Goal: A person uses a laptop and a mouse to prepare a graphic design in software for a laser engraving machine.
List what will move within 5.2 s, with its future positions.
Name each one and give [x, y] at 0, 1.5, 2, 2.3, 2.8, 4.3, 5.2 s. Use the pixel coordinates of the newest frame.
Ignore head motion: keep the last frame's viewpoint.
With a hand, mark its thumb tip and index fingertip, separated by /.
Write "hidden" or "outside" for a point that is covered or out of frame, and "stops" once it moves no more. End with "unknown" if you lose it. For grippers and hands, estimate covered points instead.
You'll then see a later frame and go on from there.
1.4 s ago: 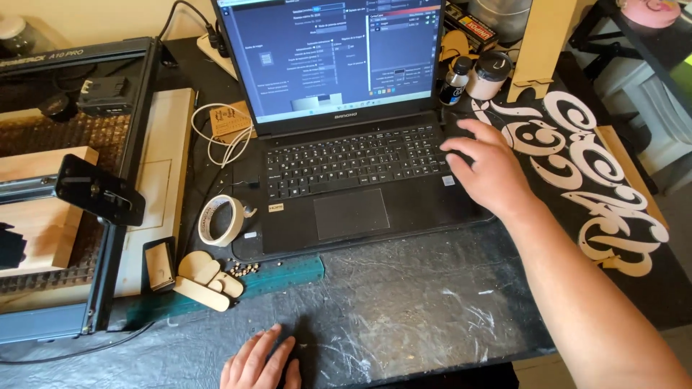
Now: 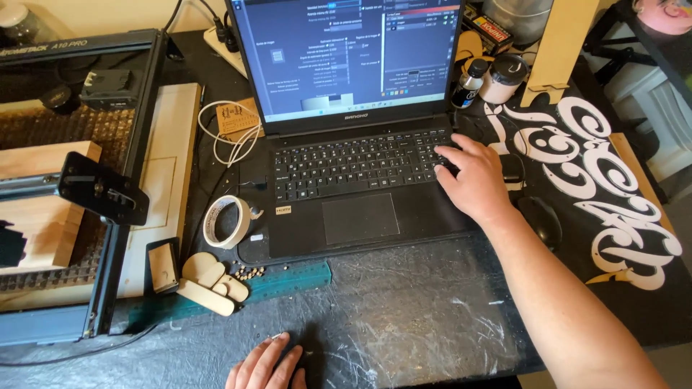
right hand: [437, 166]/[433, 149] [436, 169]/[424, 158] [440, 166]/[435, 145] [454, 169]/[444, 163] [444, 164]/[432, 159] [518, 229]/[522, 203] [522, 220]/[529, 199]

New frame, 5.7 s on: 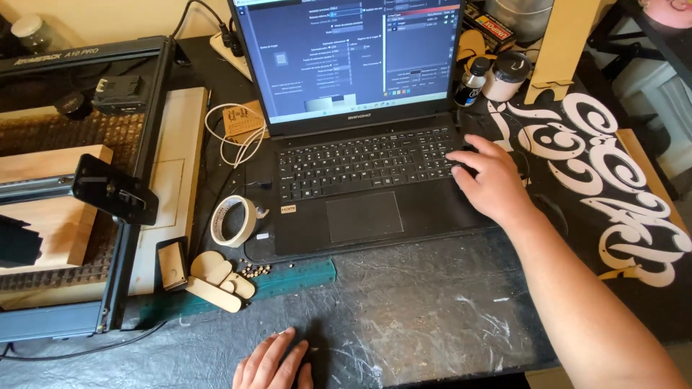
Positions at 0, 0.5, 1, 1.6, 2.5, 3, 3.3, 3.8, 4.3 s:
black computer mouse: [548, 217] [548, 217] [532, 217] [533, 214] [536, 216] [537, 218] [537, 219] [535, 219] [546, 221]
right hand: [457, 166]/[448, 155] [458, 163]/[457, 132] [521, 224]/[530, 199] [524, 224]/[529, 201] [526, 224]/[529, 201] [528, 226]/[530, 203] [527, 226]/[530, 203] [527, 225]/[531, 201] [443, 205]/[448, 174]

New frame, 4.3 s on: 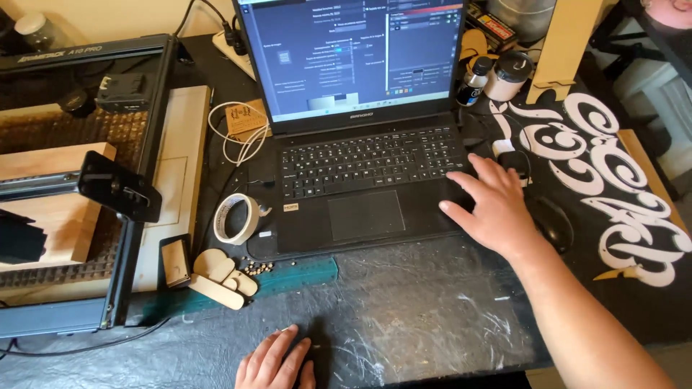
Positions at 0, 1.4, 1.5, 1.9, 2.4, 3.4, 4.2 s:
right hand: [444, 204]/[449, 174] [445, 186]/[445, 175] [445, 186]/[445, 175] [438, 186]/[441, 165] [526, 213]/[536, 190] [528, 232]/[537, 207] [442, 200]/[460, 166]

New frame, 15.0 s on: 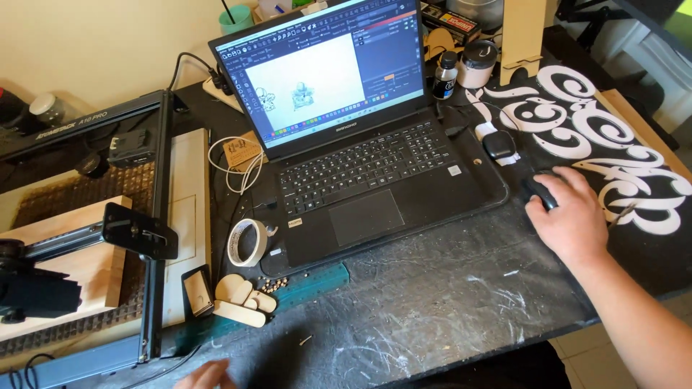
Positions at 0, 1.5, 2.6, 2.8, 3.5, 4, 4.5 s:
left hand: [229, 366]/[228, 355] [285, 337]/[286, 325] stops

